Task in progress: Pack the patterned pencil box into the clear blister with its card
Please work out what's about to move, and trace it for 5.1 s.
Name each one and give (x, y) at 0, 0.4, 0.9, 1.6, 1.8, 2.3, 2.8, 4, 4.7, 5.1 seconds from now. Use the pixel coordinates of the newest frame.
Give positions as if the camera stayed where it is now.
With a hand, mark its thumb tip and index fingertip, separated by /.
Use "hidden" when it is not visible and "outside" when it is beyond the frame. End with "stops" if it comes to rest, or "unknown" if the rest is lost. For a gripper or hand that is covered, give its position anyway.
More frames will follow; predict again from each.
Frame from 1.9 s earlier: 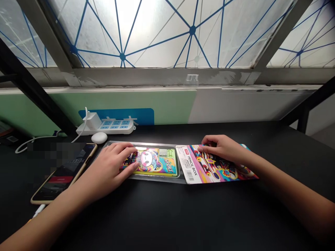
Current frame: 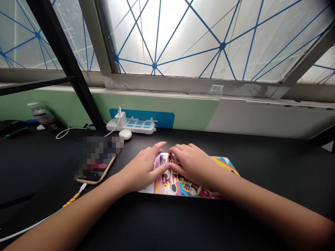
clear plastic blister: (188, 160) (189, 155) (183, 165) (182, 166) (184, 166) (183, 166) (185, 158) hidden hidden (159, 158)
colorful printed backing card: (188, 176) (189, 173) (185, 180) (184, 181) (186, 182) (184, 181) (186, 143) (183, 161) (194, 161) (207, 162)
left hand: (168, 165)/(167, 144) (168, 166)/(167, 151) (173, 175)/(176, 169) (166, 175)/(168, 153) (165, 175)/(168, 153) (164, 173)/(170, 153) (160, 165)/(175, 152) (168, 174)/(169, 157) (168, 176)/(165, 145) (169, 176)/(164, 149)
right hand: (170, 163)/(171, 158) (208, 164)/(217, 165) (204, 177)/(202, 180) (208, 177)/(209, 174) (207, 176)/(201, 156) (204, 176)/(195, 157) (207, 172)/(207, 146) (200, 177)/(191, 165) (222, 189)/(205, 166) (197, 199)/(188, 161)

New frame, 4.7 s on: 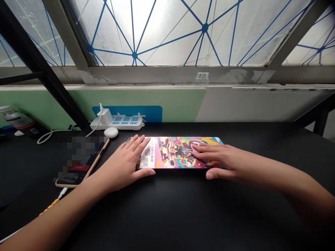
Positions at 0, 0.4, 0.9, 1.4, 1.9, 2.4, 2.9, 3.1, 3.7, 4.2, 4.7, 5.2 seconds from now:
patterned green pencil box: hidden hidden hidden (170, 154) (170, 154) (170, 154) (161, 144) stops
clear plastic blister: hidden (145, 153) (146, 157) (170, 155) (161, 152) (158, 144) (164, 144) (167, 143) (164, 144) (164, 144) (164, 144) (162, 145)
colorful printed backing card: (181, 153) (193, 152) (200, 153) (211, 154) (220, 154) (213, 134) (165, 183) (164, 175) (163, 175) (124, 183) stops
left hand: (154, 170)/(150, 140) (155, 170)/(150, 143) (157, 173)/(152, 144) (158, 174)/(152, 145) (148, 167)/(145, 140) (143, 155)/(139, 134) (144, 158)/(141, 138) (142, 159)/(142, 137) (138, 154)/(142, 137) (143, 153)/(142, 137) (144, 153)/(141, 136) (139, 147)/(136, 123)
right hand: (206, 177)/(191, 156) (183, 190)/(174, 153) (192, 186)/(182, 156) (205, 169)/(195, 152) (199, 163)/(183, 149) (222, 146)/(201, 130) (137, 222)/(133, 186) (137, 199)/(132, 176) (146, 194)/(141, 179) (172, 143)/(171, 144) (181, 149)/(179, 134) (182, 147)/(183, 132)

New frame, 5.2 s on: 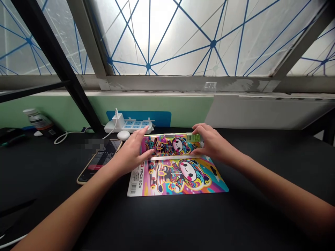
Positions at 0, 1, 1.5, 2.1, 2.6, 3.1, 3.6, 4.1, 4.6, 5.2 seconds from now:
patterned green pencil box: (172, 146) (189, 179) (186, 180) (190, 183) (190, 181) (191, 181) (195, 183) (194, 184) (189, 183) (188, 185)
left hand: (153, 150)/(150, 128) (144, 191)/(160, 191) (147, 193)/(152, 168) (146, 197)/(147, 157) (146, 196)/(148, 155) (147, 190)/(144, 152) (152, 191)/(157, 178) (153, 200)/(154, 162) (152, 200)/(154, 162) (152, 204)/(152, 160)
right hand: (192, 152)/(193, 138) (223, 186)/(215, 173) (220, 198)/(210, 162) (227, 160)/(219, 171) (221, 164)/(217, 154) (231, 203)/(219, 163) (232, 183)/(224, 165) (222, 171)/(216, 174) (210, 173)/(208, 170) (185, 163)/(185, 168)

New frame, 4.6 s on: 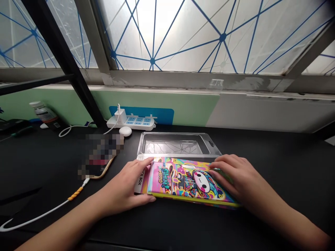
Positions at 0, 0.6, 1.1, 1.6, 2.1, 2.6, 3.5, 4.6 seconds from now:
patterned green pencil box: (188, 181) (187, 183) (186, 189) (189, 185) (190, 186) (177, 139) (169, 143) (164, 148)
clear plastic blister: (178, 146) (178, 146) (178, 146) (178, 146) (178, 146) (178, 146) (178, 146) (167, 149)
colorful printed backing card: (142, 179) (142, 179) (142, 179) (142, 179) (142, 179) (142, 179) (176, 178) (229, 177)
left hand: (151, 196)/(154, 158) (151, 199)/(152, 156) (146, 192)/(153, 164) (145, 186)/(153, 163) (149, 201)/(146, 154) (163, 143)/(153, 124) (164, 157)/(162, 142) (165, 156)/(163, 148)
right hand: (211, 173)/(209, 170) (185, 161)/(185, 166) outside/(211, 228) (233, 211)/(222, 168) (228, 208)/(225, 166) (203, 149)/(203, 130) (194, 209)/(177, 172) (216, 151)/(227, 159)

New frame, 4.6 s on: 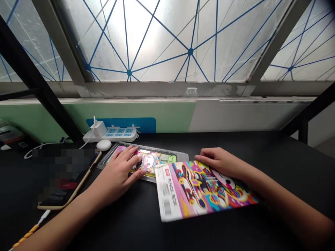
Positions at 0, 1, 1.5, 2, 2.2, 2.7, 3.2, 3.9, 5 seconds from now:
patterned green pencil box: (142, 161) (146, 174) (147, 175) (160, 183) (160, 182) (122, 185) hidden hidden (163, 160)
clear plastic blister: (144, 162) (149, 176) (148, 178) (160, 185) (160, 184) (118, 188) hidden hidden (164, 160)
colorful printed backing card: (207, 187) (222, 176) (205, 186) (218, 182) (217, 184) (175, 184) (160, 185) (165, 184) (154, 171)
left hand: (143, 170)/(143, 161) (143, 183)/(148, 165) (149, 186)/(151, 166) (118, 145)/(130, 145) (117, 149)/(133, 146) (110, 151)/(129, 145) (133, 159)/(135, 149) (141, 168)/(138, 162) (130, 178)/(130, 157)
right hand: (195, 158)/(207, 166) (201, 161)/(212, 164) (184, 163)/(193, 169) (196, 164)/(204, 166) (196, 164)/(195, 156) (153, 166)/(157, 153) (147, 174)/(145, 163) (156, 171)/(168, 168) (187, 165)/(194, 165)

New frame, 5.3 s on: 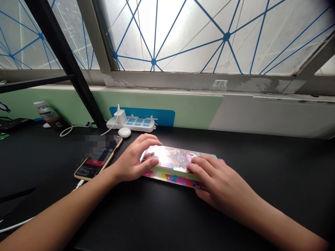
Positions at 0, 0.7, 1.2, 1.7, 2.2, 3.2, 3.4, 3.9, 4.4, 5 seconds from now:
patterned green pencil box: (175, 162) (179, 162) (183, 158) (180, 159) (181, 160) hidden hidden hidden hidden hidden
clear plastic blister: (177, 165) (181, 165) (185, 157) (181, 157) (181, 159) hidden hidden hidden hidden hidden
colorful printed backing card: (175, 179) (181, 180) (186, 141) (185, 141) (186, 150) (185, 156) (185, 157) (187, 157) (191, 157) (193, 158)
left hand: (161, 160)/(164, 146) (160, 173)/(171, 152) (162, 168)/(173, 146) (157, 148)/(156, 128) (162, 159)/(165, 152) (164, 166)/(161, 142) (164, 165)/(160, 142) (164, 165)/(161, 143) (166, 173)/(164, 144) (166, 173)/(162, 144)
right hand: (200, 181)/(188, 168) (198, 180)/(194, 149) (204, 160)/(209, 142) (207, 162)/(212, 142) (207, 165)/(206, 156) (197, 182)/(186, 159) (201, 184)/(188, 159) (208, 181)/(198, 162) (190, 187)/(183, 157) (208, 190)/(194, 159)

